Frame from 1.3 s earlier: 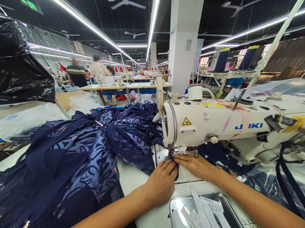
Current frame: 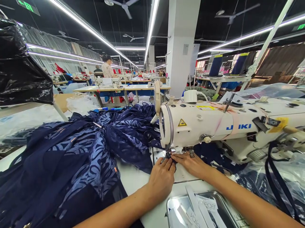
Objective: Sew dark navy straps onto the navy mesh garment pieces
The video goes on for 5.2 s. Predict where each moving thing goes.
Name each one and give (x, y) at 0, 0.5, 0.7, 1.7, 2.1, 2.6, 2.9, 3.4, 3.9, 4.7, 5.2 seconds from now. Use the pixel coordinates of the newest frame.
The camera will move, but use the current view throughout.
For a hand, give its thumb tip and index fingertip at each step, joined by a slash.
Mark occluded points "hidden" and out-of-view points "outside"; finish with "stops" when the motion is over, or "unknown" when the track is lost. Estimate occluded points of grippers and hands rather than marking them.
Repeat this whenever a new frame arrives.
navy patterned mesh garment piece: (132, 151) (129, 151) (127, 149) (128, 147) (127, 147) (127, 146) (127, 144) (128, 144) (129, 144) (129, 143) (129, 147)
left hand: (172, 172)/(175, 165) (164, 172)/(172, 169) (161, 169)/(168, 165) (161, 170)/(169, 165) (161, 169)/(169, 165) (159, 164)/(169, 161) (161, 160)/(166, 159) (161, 159)/(164, 154) (160, 158)/(164, 154) (160, 155)/(163, 154) (123, 204)/(126, 208)
right hand: (183, 160)/(170, 158) (178, 163)/(171, 160) (175, 167)/(169, 163) (176, 167)/(170, 166) (175, 166)/(171, 165) (176, 166)/(170, 161) (173, 151)/(168, 152) (175, 157)/(172, 156) (174, 158)/(171, 159) (174, 157)/(172, 158) (185, 170)/(180, 169)

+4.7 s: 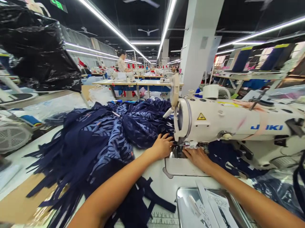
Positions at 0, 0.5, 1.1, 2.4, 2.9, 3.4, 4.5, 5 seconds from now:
navy patterned mesh garment piece: hidden (115, 165) (125, 156) (136, 148) (132, 149) hidden (135, 151) (135, 149)
short dark navy strap: hidden hidden (199, 163) (192, 161) (185, 154) (179, 158) stops
left hand: (171, 147)/(174, 147) (138, 182)/(140, 185) (149, 175)/(152, 182) (173, 163)/(176, 167) (174, 173)/(181, 171) unknown
right hand: (184, 151)/(182, 151) (196, 163)/(190, 162) (202, 166)/(200, 168) (191, 162)/(188, 160) (194, 165)/(188, 166) (188, 159)/(188, 165) (184, 155)/(183, 158) (185, 161)/(180, 161)

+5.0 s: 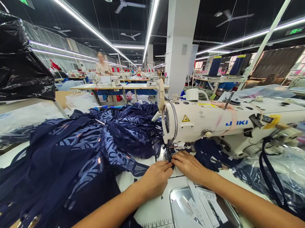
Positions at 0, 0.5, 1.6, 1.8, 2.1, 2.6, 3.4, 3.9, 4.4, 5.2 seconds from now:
navy patterned mesh garment piece: (124, 160) (123, 158) (122, 156) (122, 157) (118, 160) (118, 160) (118, 158) (117, 157) (118, 153) (123, 149)
short dark navy strap: (171, 160) (171, 157) (171, 153) (171, 153) (169, 155) (170, 153) stops
left hand: (164, 178)/(172, 176) (168, 175)/(174, 170) (170, 165)/(175, 161) (169, 167)/(177, 163) (162, 161)/(170, 159) (165, 165)/(173, 161) (163, 165)/(172, 160) (158, 160)/(170, 156) (161, 155)/(162, 152) (161, 152)/(168, 147)
right hand: (176, 163)/(172, 164) (180, 159)/(172, 158) (181, 158)/(171, 153) (180, 157)/(171, 153) (176, 161)/(171, 159) (178, 160)/(172, 162) (176, 162)/(172, 161) (176, 159)/(171, 156) unknown

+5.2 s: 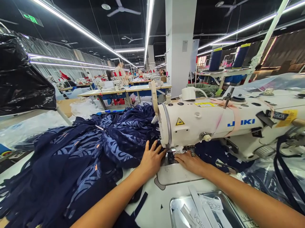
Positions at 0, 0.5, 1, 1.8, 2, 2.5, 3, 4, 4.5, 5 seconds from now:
navy patterned mesh garment piece: hidden hidden hidden (94, 183) (120, 194) (117, 178) (120, 184) (122, 184) (123, 182) (123, 180)
short dark navy strap: hidden hidden hidden hidden hidden hidden (192, 151) (173, 163) stops
left hand: (161, 157)/(168, 151) (161, 155)/(167, 151) (157, 162)/(166, 161) (127, 193)/(127, 197) (164, 208)/(172, 206) (155, 183)/(155, 187) (183, 196)/(167, 203) (169, 192)/(177, 180) (170, 188)/(175, 183) (171, 183)/(178, 176)
right hand: (176, 158)/(172, 156) (175, 157)/(174, 158) (177, 156)/(174, 156) (145, 187)/(139, 185) (137, 151)/(134, 149) (162, 170)/(154, 166) (191, 157)/(195, 158) (175, 163)/(175, 168) (177, 163)/(177, 166) (180, 167)/(174, 168)

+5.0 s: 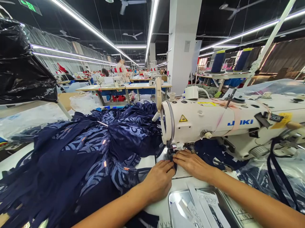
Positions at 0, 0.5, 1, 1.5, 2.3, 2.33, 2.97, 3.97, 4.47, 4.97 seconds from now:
navy patterned mesh garment piece: (123, 174) (124, 173) (125, 171) (120, 171) (121, 171) (121, 171) (121, 170) (124, 166) (126, 158) (128, 156)
short dark navy strap: (173, 158) (172, 156) (172, 155) (169, 155) (170, 154) stops
left hand: (170, 178)/(177, 172) (172, 172)/(176, 166) (172, 167)/(175, 162) (160, 163)/(169, 163) (163, 166)/(170, 162) (163, 166)/(170, 163) (162, 165)/(170, 161) (158, 157)/(160, 155) (159, 154)/(164, 152) (160, 152)/(164, 151)
right hand: (178, 164)/(173, 164) (181, 158)/(171, 156) (182, 158)/(171, 155) (177, 161)/(171, 158) (176, 163)/(171, 163) (176, 163)/(171, 163) (176, 162)/(171, 162) (176, 152)/(172, 151) (176, 154)/(173, 154) (175, 153)/(172, 155)

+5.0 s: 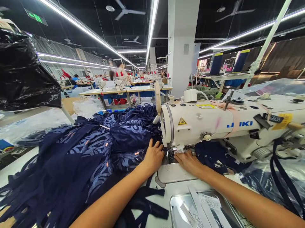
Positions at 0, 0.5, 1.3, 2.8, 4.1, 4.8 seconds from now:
navy patterned mesh garment piece: (130, 160) (132, 158) (131, 136) hidden hidden hidden
navy patterned mesh garment piece: hidden hidden (124, 174) (132, 171) (133, 169) (133, 168)
short dark navy strap: hidden hidden (197, 163) (177, 163) (174, 160) (173, 158)
left hand: (161, 155)/(165, 153) (160, 155)/(164, 155) (172, 171)/(171, 178) (171, 183)/(178, 175) (171, 182)/(176, 178) (173, 175)/(176, 170)
right hand: (176, 156)/(173, 157) (176, 156)/(174, 156) (196, 158)/(196, 163) (185, 168)/(182, 171) (177, 161)/(176, 164) (183, 162)/(173, 160)

